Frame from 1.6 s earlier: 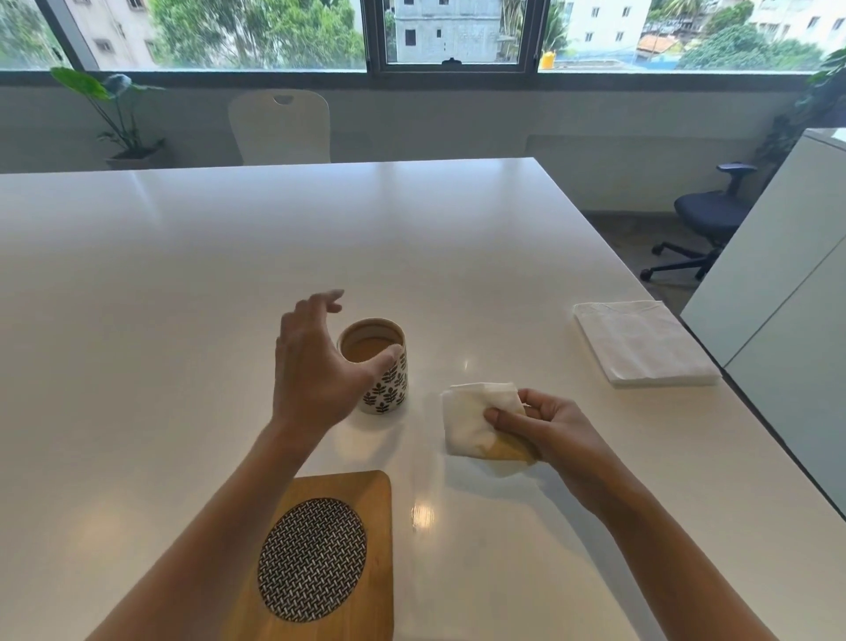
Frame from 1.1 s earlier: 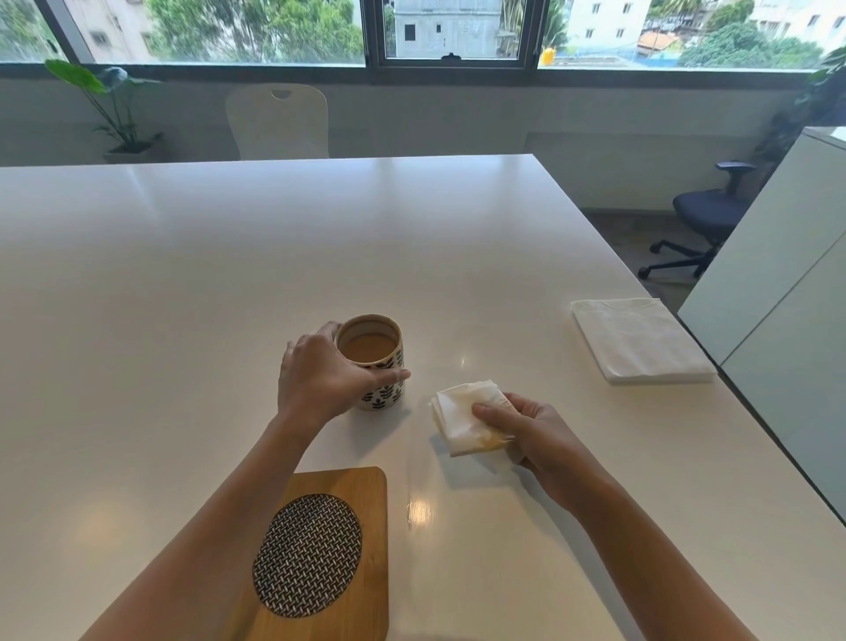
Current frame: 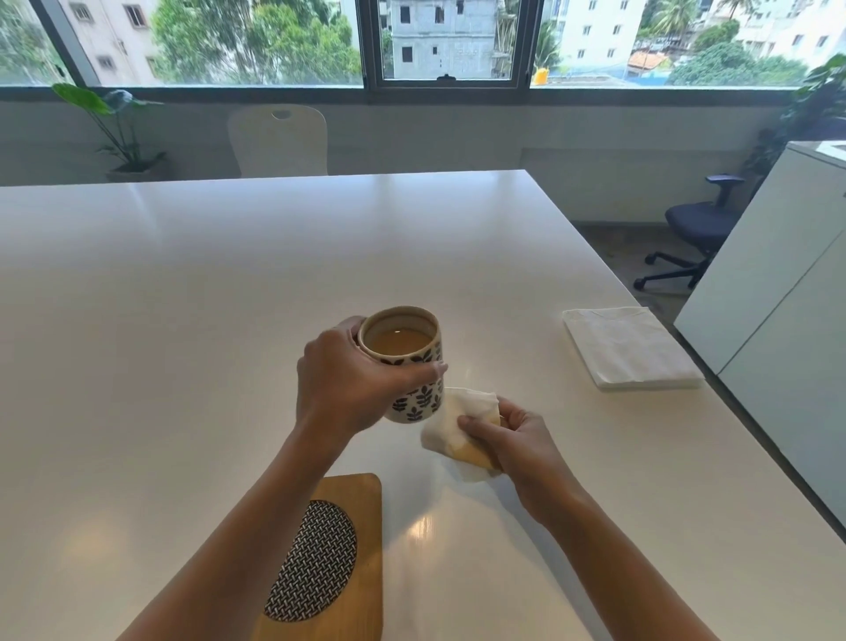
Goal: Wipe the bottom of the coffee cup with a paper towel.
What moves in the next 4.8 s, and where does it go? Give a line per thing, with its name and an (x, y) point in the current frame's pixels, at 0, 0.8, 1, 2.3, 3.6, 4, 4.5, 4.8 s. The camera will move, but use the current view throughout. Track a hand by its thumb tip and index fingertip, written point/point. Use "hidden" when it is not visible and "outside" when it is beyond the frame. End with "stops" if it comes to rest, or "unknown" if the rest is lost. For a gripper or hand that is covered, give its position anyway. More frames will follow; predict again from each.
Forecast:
leaf-patterned coffee mug: (404, 363) (422, 380) (420, 380) (438, 365) (419, 362) (388, 369) (337, 381) (286, 390)
stained folded paper towel: (461, 430) (460, 449) (449, 460) (433, 443) (434, 465) (456, 453) (398, 431) (433, 369)
left hand: (444, 358)/(395, 333) (469, 368)/(413, 340) (469, 365)/(412, 341) (486, 356)/(429, 329) (463, 351)/(405, 328) (434, 356)/(379, 336) (381, 365)/(325, 347) (334, 369)/(279, 355)
right hand: (458, 419)/(460, 401) (462, 433)/(456, 416) (454, 443)/(444, 423) (437, 414)/(430, 392) (437, 453)/(419, 434) (455, 444)/(432, 425) (390, 420)/(376, 406) (446, 376)/(419, 358)

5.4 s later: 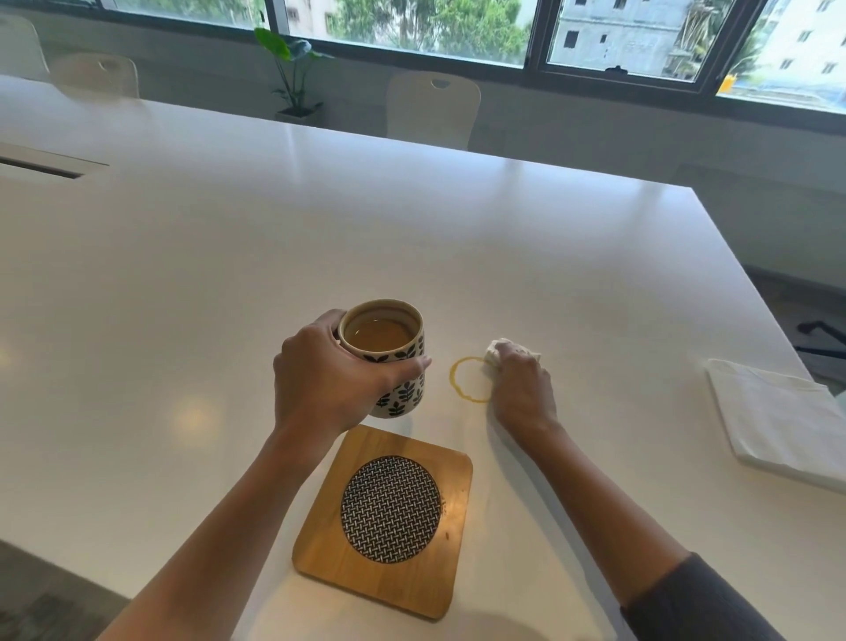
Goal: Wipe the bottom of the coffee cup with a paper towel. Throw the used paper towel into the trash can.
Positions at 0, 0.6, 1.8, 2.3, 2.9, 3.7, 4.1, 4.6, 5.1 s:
leaf-patterned coffee mug: (385, 358) (397, 359) (475, 350) (477, 355) stops
stained folded paper towel: (506, 354) (475, 388) (710, 448) (711, 499) (751, 583) outside outside outside outside
left hand: (430, 351)/(376, 320) (441, 350)/(387, 323) (516, 352)/(470, 320) (517, 362)/(472, 324) (549, 377)/(515, 303) outside outside outside outside
right hand: (512, 366)/(495, 354) (487, 395)/(453, 393) (706, 444)/(674, 419) (721, 483)/(690, 461) (753, 557)/(730, 536) outside outside outside outside

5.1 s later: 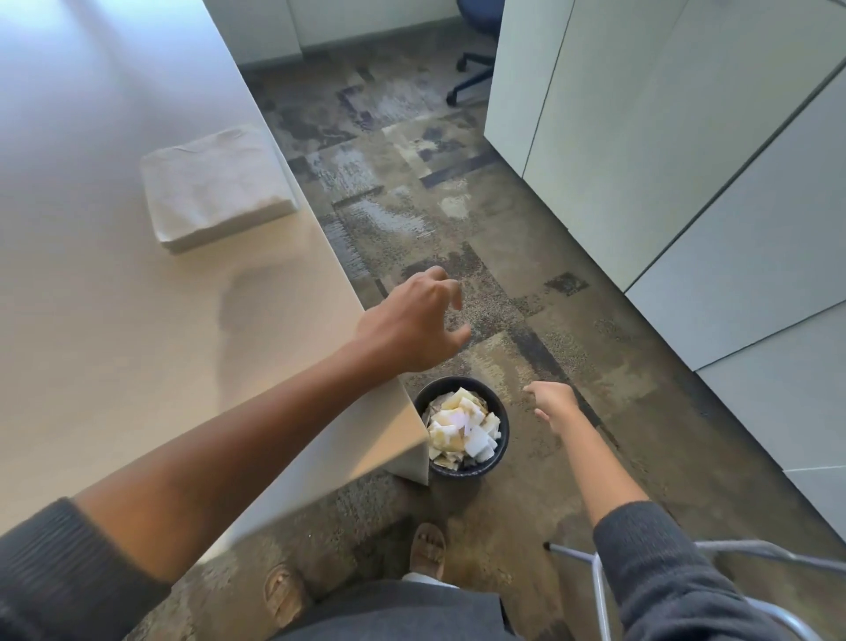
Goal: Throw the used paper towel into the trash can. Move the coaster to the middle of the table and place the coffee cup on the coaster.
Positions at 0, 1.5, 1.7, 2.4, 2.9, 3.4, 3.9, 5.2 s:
square wooden coaster with mesh center: outside outside outside outside outside outside outside (47, 464)
left hand: (474, 325)/(461, 311) outside outside outside outside outside outside outside
right hand: (526, 390)/(528, 387) outside outside outside outside outside (23, 390)/(50, 351) (63, 392)/(81, 378)

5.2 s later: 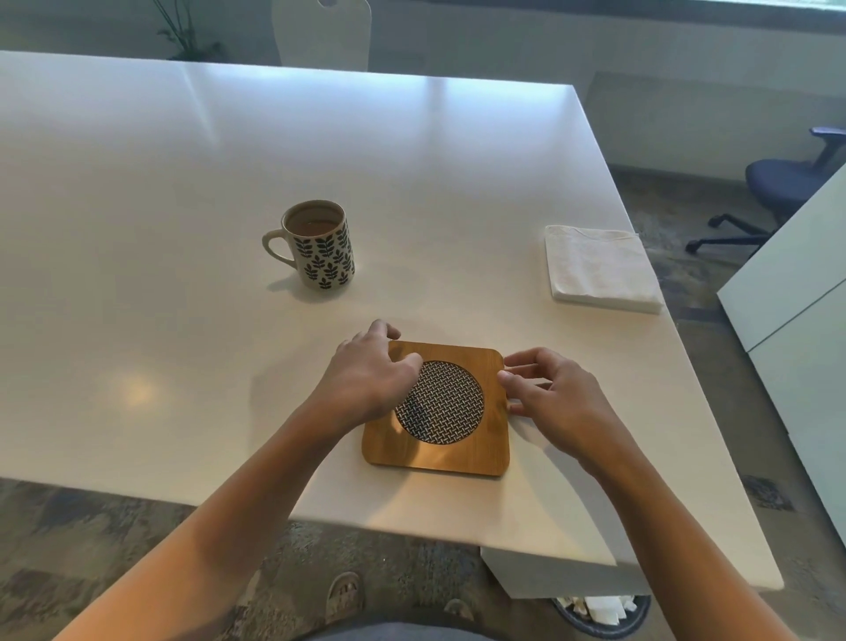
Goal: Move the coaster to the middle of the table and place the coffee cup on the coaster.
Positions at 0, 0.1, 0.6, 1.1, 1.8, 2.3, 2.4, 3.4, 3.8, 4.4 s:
leaf-patterned coffee mug: (319, 244) (319, 244) (319, 244) (319, 244) (319, 242) (333, 240) (342, 242) (446, 355) (442, 380) (443, 382)
left hand: (411, 353)/(400, 331) (407, 350)/(398, 327) (330, 269)/(321, 242) (333, 244)/(277, 185) (336, 253)/(306, 230) (353, 252)/(322, 225) (364, 255)/(332, 224) (478, 385)/(436, 325) (468, 414)/(433, 346) (469, 427)/(437, 352)
right hand: (501, 369)/(503, 363) (501, 361)/(504, 357) (409, 298)/(420, 281) (325, 272)/(354, 226) (314, 282)/(327, 233) (326, 283)/(337, 237) (337, 287)/(348, 237) (437, 405)/(446, 326) (434, 429)/(445, 350) (430, 442)/(444, 354)

